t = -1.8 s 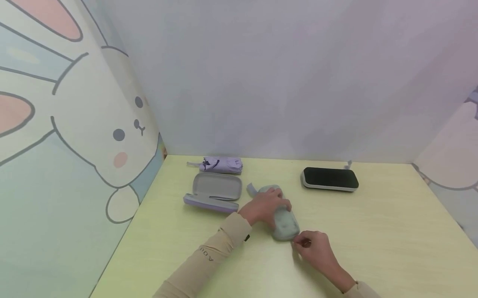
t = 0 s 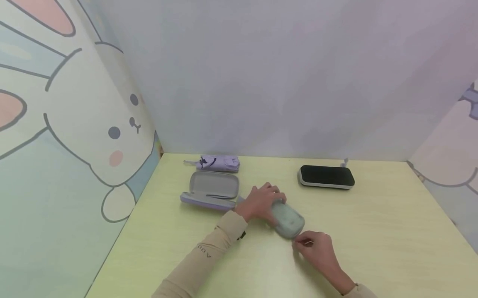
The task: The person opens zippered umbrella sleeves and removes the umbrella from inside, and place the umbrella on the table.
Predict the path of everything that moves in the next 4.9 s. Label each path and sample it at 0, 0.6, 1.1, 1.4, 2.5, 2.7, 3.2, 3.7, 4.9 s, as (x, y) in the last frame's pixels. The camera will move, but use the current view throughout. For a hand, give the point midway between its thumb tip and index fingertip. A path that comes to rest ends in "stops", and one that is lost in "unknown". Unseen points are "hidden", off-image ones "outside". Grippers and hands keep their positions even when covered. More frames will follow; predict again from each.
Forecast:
left hand: (283, 216) (265, 205) (265, 209) stops
right hand: (299, 247) (303, 242) (311, 238) (314, 237) (306, 236) (304, 236) (302, 235) (301, 234) (284, 232)

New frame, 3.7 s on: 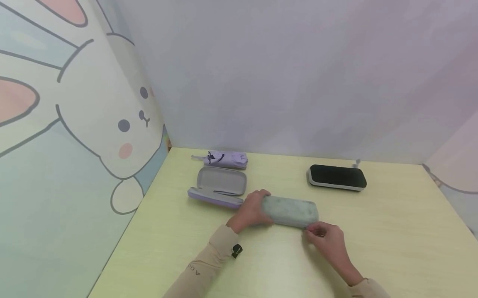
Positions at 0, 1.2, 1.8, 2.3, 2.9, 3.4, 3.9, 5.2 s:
pale green zippered umbrella case: (290, 212) (288, 211) (289, 211) (289, 211) (289, 210) (289, 213) (291, 221) (289, 233)
left hand: (272, 212) (272, 211) (272, 211) (272, 212) (275, 212) (276, 210) (276, 222) (264, 263)
right hand: (309, 236) (292, 232) (285, 231) (280, 230) (282, 230) (303, 217) (324, 207) (304, 222)

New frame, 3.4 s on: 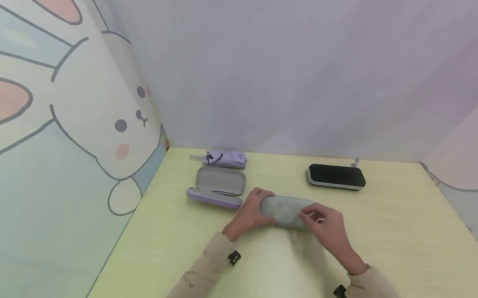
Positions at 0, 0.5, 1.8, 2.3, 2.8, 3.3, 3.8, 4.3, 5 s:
pale green zippered umbrella case: (289, 213) (290, 222) (288, 234) stops
light blue folded umbrella: hidden (291, 208) (286, 215) (287, 212) (287, 214) (288, 213) (291, 213) (290, 188) (276, 190)
left hand: (276, 210) (276, 223) (264, 263) stops
right hand: (303, 217) (324, 207) (304, 222) (305, 217) (305, 221) (307, 221) (315, 222) (313, 198) (295, 196)

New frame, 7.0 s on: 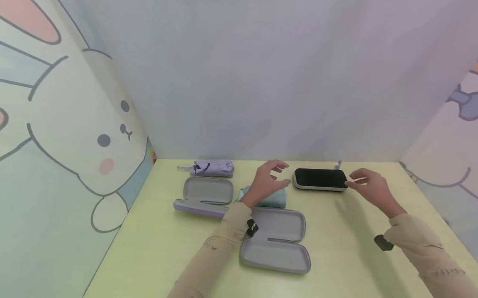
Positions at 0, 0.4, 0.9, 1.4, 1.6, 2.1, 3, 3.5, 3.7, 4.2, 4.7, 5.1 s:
left hand: (291, 174) (301, 167) (306, 172) (310, 177) stops
right hand: (352, 182) (359, 176) (355, 173) (340, 169) (340, 168) unknown

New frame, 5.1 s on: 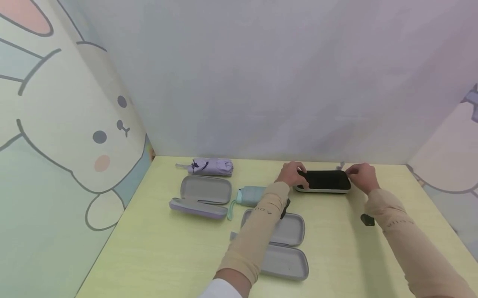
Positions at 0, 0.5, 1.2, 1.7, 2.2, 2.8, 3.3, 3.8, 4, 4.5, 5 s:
right hand: (352, 175) (354, 179) (358, 184) (359, 190) (358, 194) (358, 196) (357, 197) (354, 199) (353, 199) (346, 199) (338, 199)

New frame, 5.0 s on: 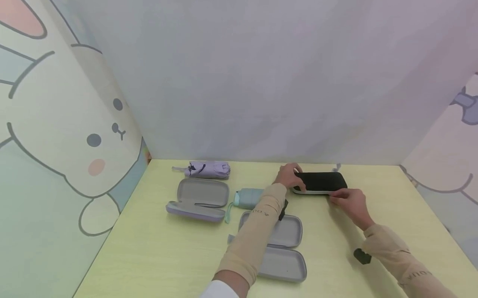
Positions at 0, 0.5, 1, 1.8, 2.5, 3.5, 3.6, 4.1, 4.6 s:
left hand: (307, 182) (307, 182) (306, 182) (308, 185) (317, 193) (322, 195) stops
right hand: (335, 199) (328, 199) (319, 199) (321, 198) (326, 199) (327, 203) (327, 204) (327, 207) (328, 209)

